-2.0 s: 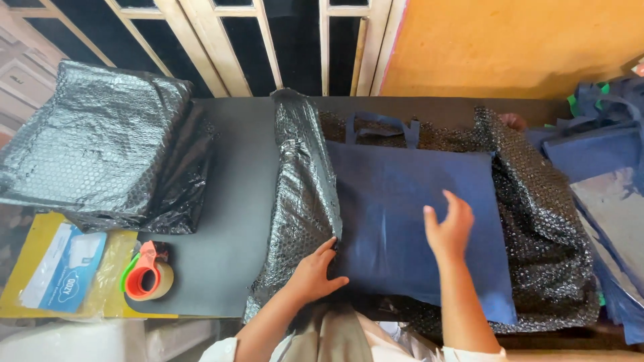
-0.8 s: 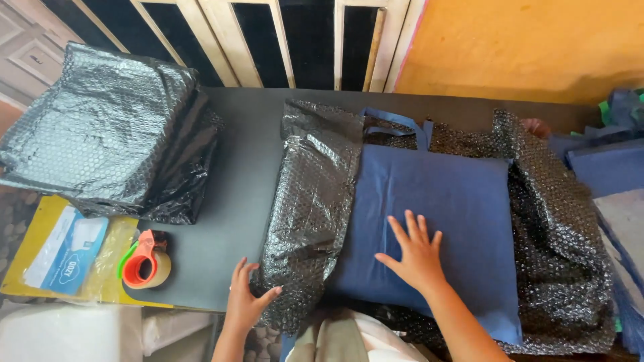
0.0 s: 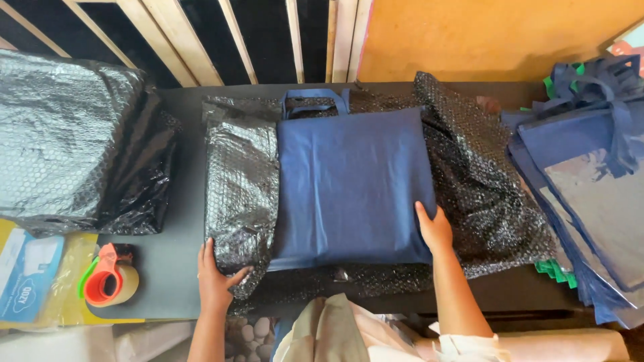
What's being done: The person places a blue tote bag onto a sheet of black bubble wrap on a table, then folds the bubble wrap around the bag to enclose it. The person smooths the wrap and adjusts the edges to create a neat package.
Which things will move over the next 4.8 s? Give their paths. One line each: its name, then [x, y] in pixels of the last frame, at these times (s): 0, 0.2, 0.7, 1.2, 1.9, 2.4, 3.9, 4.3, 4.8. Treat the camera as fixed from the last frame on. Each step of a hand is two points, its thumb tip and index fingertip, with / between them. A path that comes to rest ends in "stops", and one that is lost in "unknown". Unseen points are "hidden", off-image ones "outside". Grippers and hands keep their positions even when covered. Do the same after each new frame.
blue tote bag: [352, 189] [340, 181] [343, 177] stops
black bubble wrap sheet: [243, 196] [231, 194] [233, 193] [228, 195] stops
left hand: [248, 267]/[210, 240] [240, 265]/[200, 237] [285, 266]/[280, 235] [320, 264]/[332, 254] [322, 266]/[334, 254] [324, 270]/[333, 254] [322, 260]/[322, 264] [323, 259]/[324, 259] [324, 264]/[325, 263]
right hand: [419, 204]/[428, 206] [411, 193]/[419, 194] [393, 270]/[395, 266] [336, 264]/[340, 258] [336, 277]/[336, 274] [338, 290]/[343, 294] [335, 279]/[338, 287] [337, 278]/[340, 280] [335, 279]/[344, 289]

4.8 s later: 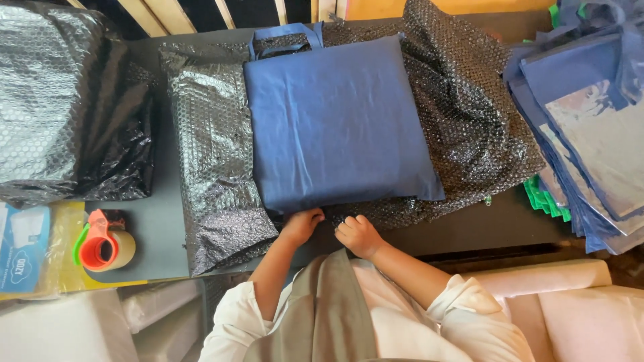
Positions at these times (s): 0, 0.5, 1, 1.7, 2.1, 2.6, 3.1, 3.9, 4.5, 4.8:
left hand: [322, 216]/[323, 216] [322, 213]/[322, 211] [325, 214]/[322, 214] [322, 214]/[326, 208] [321, 214]/[326, 208] [341, 241]/[337, 215] [347, 250]/[339, 227] [330, 247]/[329, 249] [260, 284]/[261, 280] [216, 319]/[227, 337]
right hand: [335, 229]/[344, 237] [340, 229]/[345, 238] [340, 228]/[346, 225] [346, 223]/[343, 203] [354, 239]/[354, 218] [345, 242]/[350, 235] [342, 248]/[349, 244] [339, 229]/[334, 221] [348, 216]/[345, 216] [361, 216]/[356, 214]

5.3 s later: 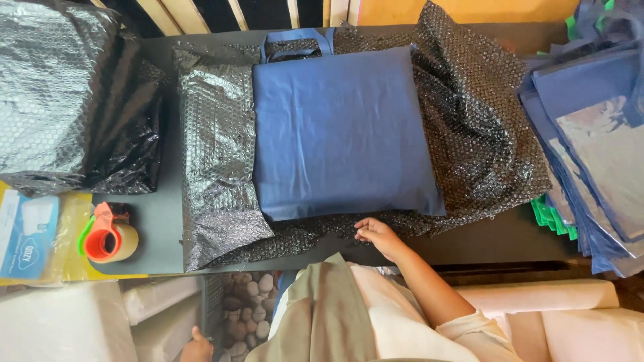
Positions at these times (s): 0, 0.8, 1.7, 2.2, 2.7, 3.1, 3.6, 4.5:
black bubble wrap sheet: [219, 156] [219, 156] [217, 157] [472, 146] [469, 145] [481, 158] [401, 142] [336, 162]
left hand: [192, 323]/[213, 351] [208, 324]/[208, 312] [306, 245]/[307, 235] [308, 244]/[306, 237] [357, 212]/[373, 176] [358, 203]/[368, 168] [266, 147]/[287, 125] [265, 145]/[262, 156]
right hand: [360, 231]/[356, 228] [358, 231]/[354, 227] [366, 237]/[365, 237] [366, 244]/[360, 235] [497, 173]/[542, 171] [545, 200]/[564, 208] [318, 235]/[328, 226] [426, 237]/[427, 210]

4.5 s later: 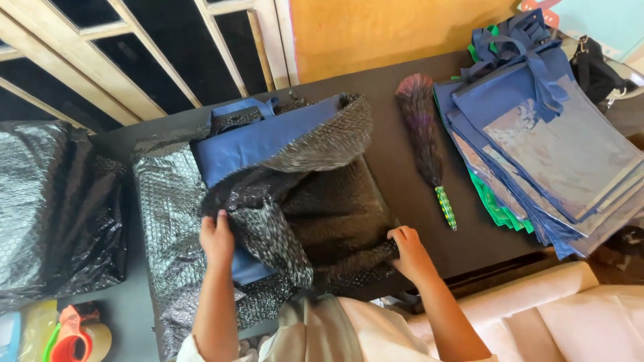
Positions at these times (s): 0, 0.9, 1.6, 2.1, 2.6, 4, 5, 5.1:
black bubble wrap sheet: [297, 211] [283, 200] [277, 203] [275, 197] [271, 206] [265, 217] stops
left hand: [223, 213]/[222, 223] [221, 220]/[212, 217] [228, 223]/[225, 227] [208, 215]/[202, 230] [215, 222]/[198, 219] [194, 273]/[198, 261] [226, 272]/[214, 249] [218, 268]/[214, 252]
right hand: [395, 264]/[389, 237] [390, 241]/[386, 233] [339, 87]/[342, 100] [348, 104]/[349, 100] [377, 213]/[376, 210] [261, 329]/[244, 317] [407, 274]/[416, 279] [407, 280]/[414, 283]

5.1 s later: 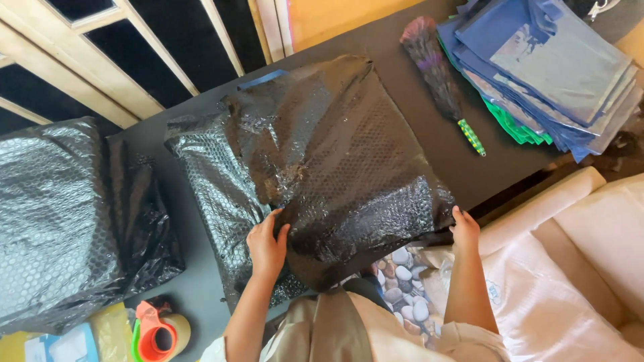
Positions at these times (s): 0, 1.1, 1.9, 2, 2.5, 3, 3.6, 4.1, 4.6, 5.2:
black bubble wrap sheet: [312, 173] [314, 169] [314, 158] [317, 160] [315, 163] [314, 171] stops
left hand: [288, 227]/[281, 212] [253, 233]/[212, 224] [257, 224]/[214, 216] [259, 227]/[215, 219] [274, 212]/[270, 195] [287, 206]/[284, 191] [275, 205]/[274, 192] [265, 194]/[257, 179] [280, 186]/[259, 170] [282, 196]/[253, 159]
right hand: [453, 206]/[457, 210] [423, 151]/[423, 140] [430, 170]/[433, 172] [434, 176]/[438, 171] [414, 163]/[412, 148] [300, 206]/[302, 169] [313, 172]/[304, 156] [291, 207]/[283, 186] [260, 155]/[265, 139] [249, 139]/[252, 127]

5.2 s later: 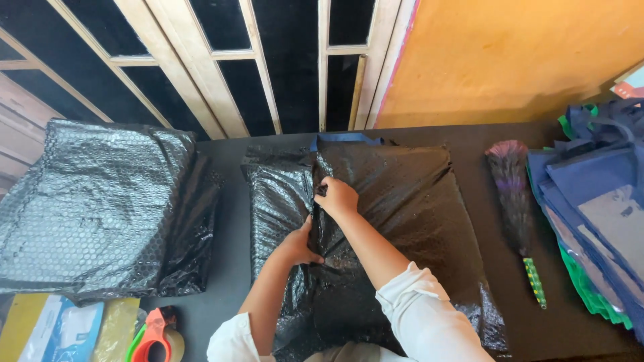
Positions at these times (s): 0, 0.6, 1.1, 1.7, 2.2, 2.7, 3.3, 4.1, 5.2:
black bubble wrap sheet: [362, 246] [366, 234] [367, 239] [359, 242] [367, 241] [368, 245] [365, 246] [364, 244] [371, 251]
left hand: [324, 264]/[310, 215] [321, 263]/[318, 224] [316, 248]/[302, 209] [330, 261]/[319, 237] [331, 280]/[324, 248] [330, 285]/[324, 250] [329, 285]/[322, 250] [328, 282]/[322, 250] [327, 278]/[321, 248]
right hand: [316, 197]/[322, 187] [312, 160]/[319, 155] [291, 190]/[289, 173] [444, 260]/[448, 237] [465, 313]/[497, 287] [454, 319]/[485, 312] [395, 315]/[388, 311] [385, 331]/[381, 320] [402, 351]/[392, 326]

